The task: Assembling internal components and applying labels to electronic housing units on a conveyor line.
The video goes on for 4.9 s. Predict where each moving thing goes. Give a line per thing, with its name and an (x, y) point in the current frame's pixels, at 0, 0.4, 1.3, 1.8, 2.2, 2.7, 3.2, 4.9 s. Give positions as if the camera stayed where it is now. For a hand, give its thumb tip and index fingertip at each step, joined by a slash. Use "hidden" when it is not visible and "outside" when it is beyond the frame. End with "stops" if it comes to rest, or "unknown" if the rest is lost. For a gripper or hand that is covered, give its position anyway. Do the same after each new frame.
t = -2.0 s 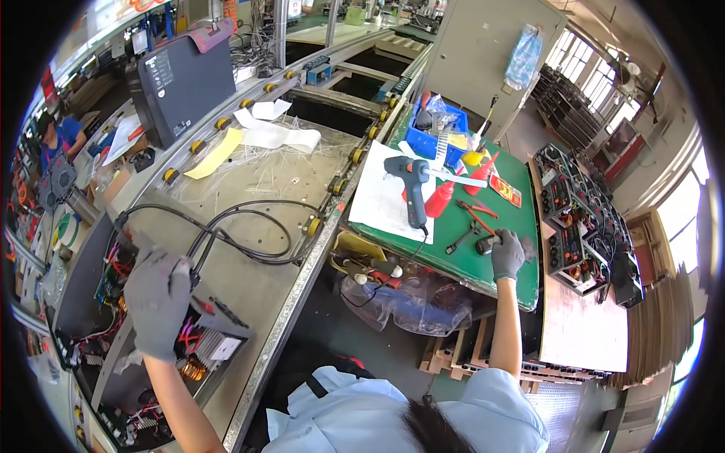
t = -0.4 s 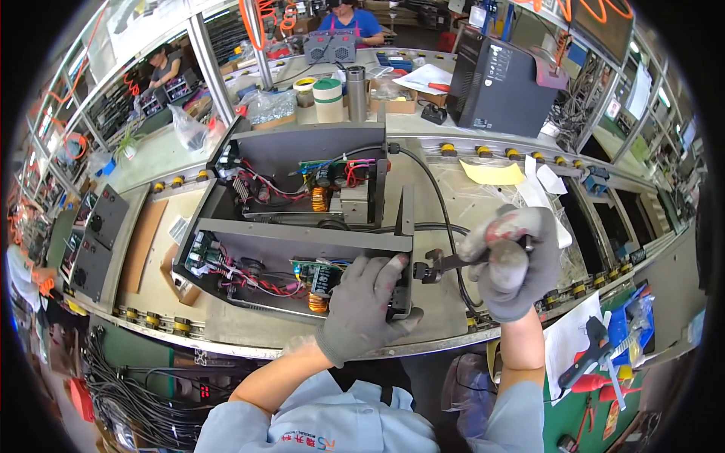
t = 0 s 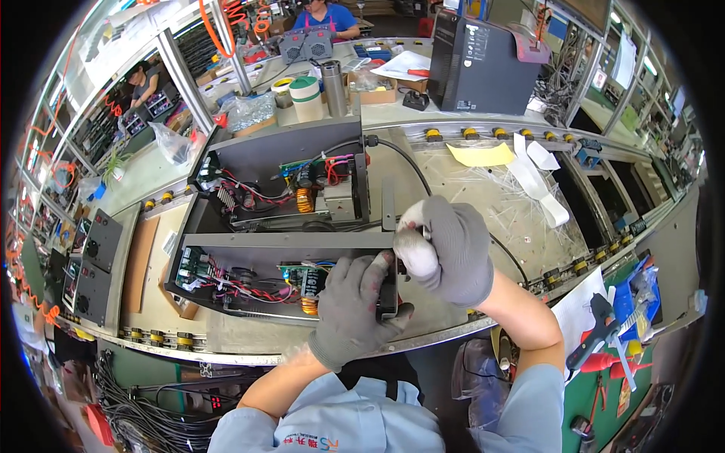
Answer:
black open-end wrench: (408, 240) (413, 322) (405, 299) (507, 332) (528, 208) (412, 115) (375, 120) (390, 183)
left hand: (404, 312)/(392, 256) (404, 313)/(390, 257) (420, 328)/(388, 259) (422, 320)/(388, 256) (357, 222)/(332, 195) (345, 157)/(345, 152) (360, 167)/(353, 153) (379, 189)/(364, 145)
right hand: (387, 231)/(399, 213) (407, 365)/(402, 370) (399, 358)/(393, 348) (528, 349)/(526, 340) (542, 202)/(536, 207) (412, 94)/(413, 108) (359, 91)/(372, 106) (394, 189)/(386, 186)

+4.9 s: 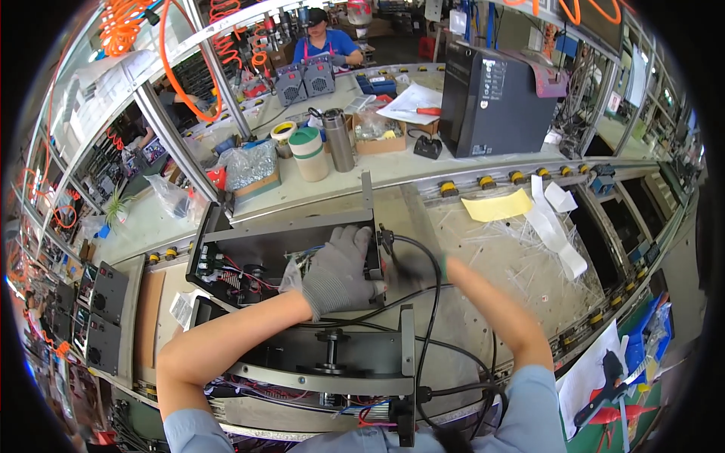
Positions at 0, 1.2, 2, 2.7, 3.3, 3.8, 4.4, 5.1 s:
black open-end wrench: (392, 254) (398, 260) (372, 201) (497, 399) hidden hidden hidden hidden
left hand: (382, 281)/(361, 231) (381, 280)/(354, 237) (375, 279)/(358, 243) (287, 253)/(291, 236) (287, 202)/(296, 197) (325, 222)/(334, 222) (334, 283)/(332, 276) (349, 281)/(344, 271)
right hand: (396, 261)/(388, 256) (414, 289)/(421, 293) (370, 145)/(379, 150) (514, 407)/(516, 406) (593, 446)/(595, 452) (394, 252)/(381, 196) (346, 207)/(349, 199) (337, 208)/(338, 202)

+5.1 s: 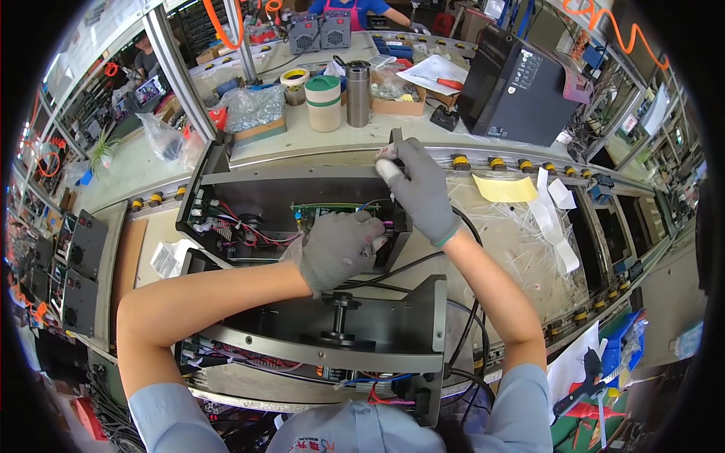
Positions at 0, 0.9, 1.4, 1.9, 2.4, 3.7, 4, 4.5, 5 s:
open gray electronics housing with power cord: (317, 345) (317, 345) (317, 345) (317, 345) (317, 345) (286, 356) (292, 359) (301, 344) (304, 342)
left hand: (381, 244)/(376, 232) (348, 238)/(351, 224) (351, 240)/(349, 231) (361, 240)/(357, 232) (313, 373)/(310, 356) (342, 399)/(354, 377) (377, 421)/(377, 394) (386, 398)/(387, 390) (389, 396)/(395, 394)
right hand: (385, 163)/(387, 158) (385, 167)/(382, 162) (386, 166)/(381, 160) (379, 168)/(378, 161) (402, 168)/(403, 154) (382, 417)/(375, 412) (392, 413)/(396, 407) (444, 363)/(452, 352) (440, 353)/(444, 346)

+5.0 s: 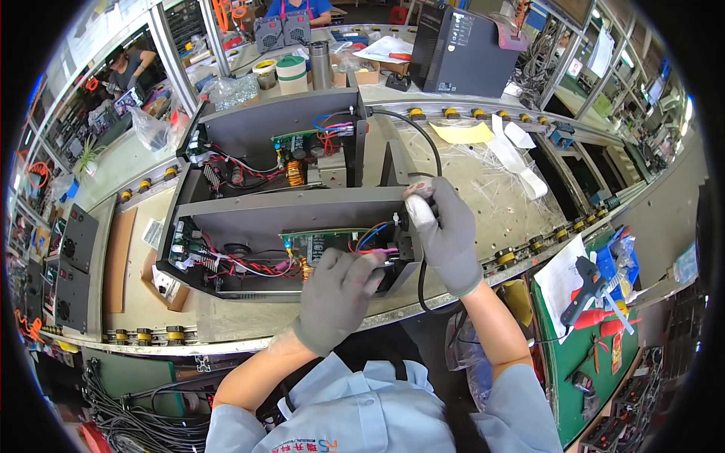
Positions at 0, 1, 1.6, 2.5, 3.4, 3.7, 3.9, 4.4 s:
red squeeze glue bottle: (589, 318) (589, 318) (589, 318) (589, 318) (602, 349) (668, 280) (544, 98) (365, 2)
open gray electronics housing with power cord: (275, 143) (275, 143) (275, 143) (275, 143) (283, 150) (276, 158) (291, 162) (305, 151)
left hand: (377, 275)/(380, 261) (354, 268)/(355, 257) (350, 271)/(357, 256) (293, 171)/(292, 145) (218, 119)/(215, 102) (168, 170)/(172, 157) (207, 194)/(203, 189) (228, 193)/(218, 188)
right hand: (412, 201)/(414, 194) (402, 198)/(406, 183) (402, 200)/(407, 185) (447, 204)/(441, 197) (610, 347)/(607, 344) (647, 294)/(664, 276) (530, 125)/(572, 83) outside

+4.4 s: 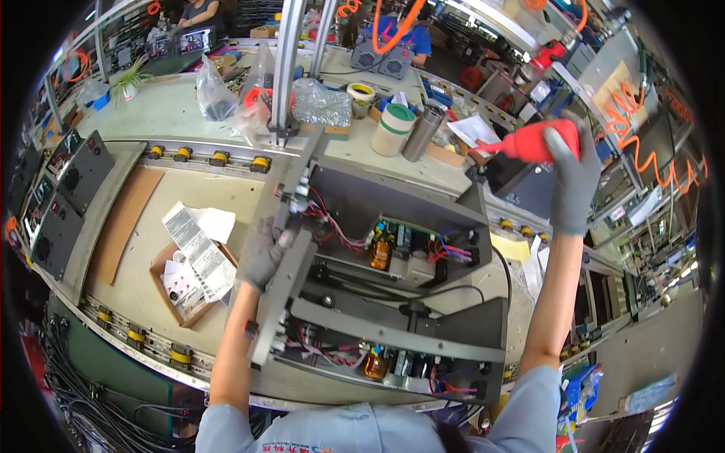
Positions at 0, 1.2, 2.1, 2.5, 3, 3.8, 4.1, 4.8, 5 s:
red squeeze glue bottle: (537, 143) (426, 204) (343, 171) (327, 169) (330, 173) (366, 196) (365, 197) (423, 147) (427, 119)
open gray electronics housing with power cord: (383, 224) (375, 225) (380, 199) (377, 200) (380, 199) (384, 194) (384, 194) (371, 216) (371, 216)
left hand: (293, 238)/(273, 216) (295, 238)/(280, 222) (297, 193)/(291, 197) (297, 192)/(291, 198) (299, 191)/(290, 195) (293, 185)/(289, 194) (292, 187)/(287, 196) (282, 220)/(272, 206) (282, 221)/(275, 210)
right hand: (560, 127)/(564, 110) (441, 214)/(453, 192) (379, 185)/(386, 159) (362, 188)/(364, 164) (356, 190)/(360, 168) (383, 226)/(383, 202) (383, 224)/(378, 197) (435, 190)/(457, 157) (403, 178)/(430, 146)

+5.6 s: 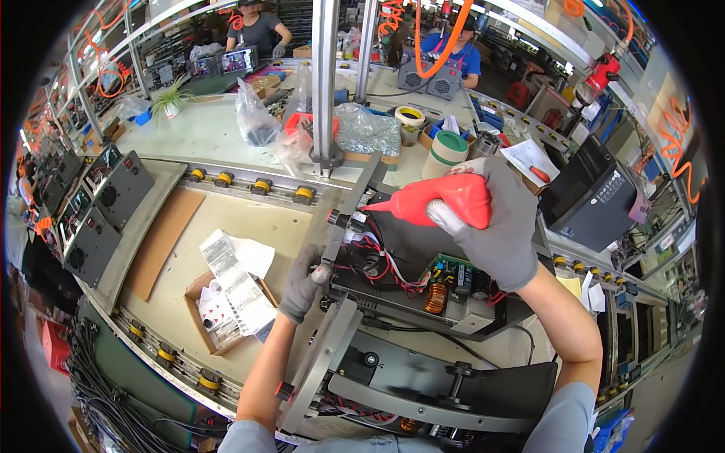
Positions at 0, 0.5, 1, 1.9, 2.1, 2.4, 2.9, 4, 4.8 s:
red squeeze glue bottle: (437, 200) (445, 191) (432, 204) (558, 212) (583, 242) (583, 251) (547, 222) (399, 202) (439, 231)
left hand: (329, 268)/(327, 253) (330, 270)/(327, 253) (333, 269)/(329, 251) (322, 248)/(319, 241) (353, 231)/(310, 182) (362, 210)/(336, 182) (357, 212)/(331, 179) (334, 255)/(319, 234) (337, 236)/(330, 223)
right hand: (431, 211)/(459, 179) (441, 194)/(470, 167) (423, 210)/(452, 181) (589, 211)/(567, 207) (606, 242)/(591, 234) (612, 251)/(593, 242) (577, 217)/(560, 214) (395, 211)/(412, 182) (433, 250)/(461, 208)

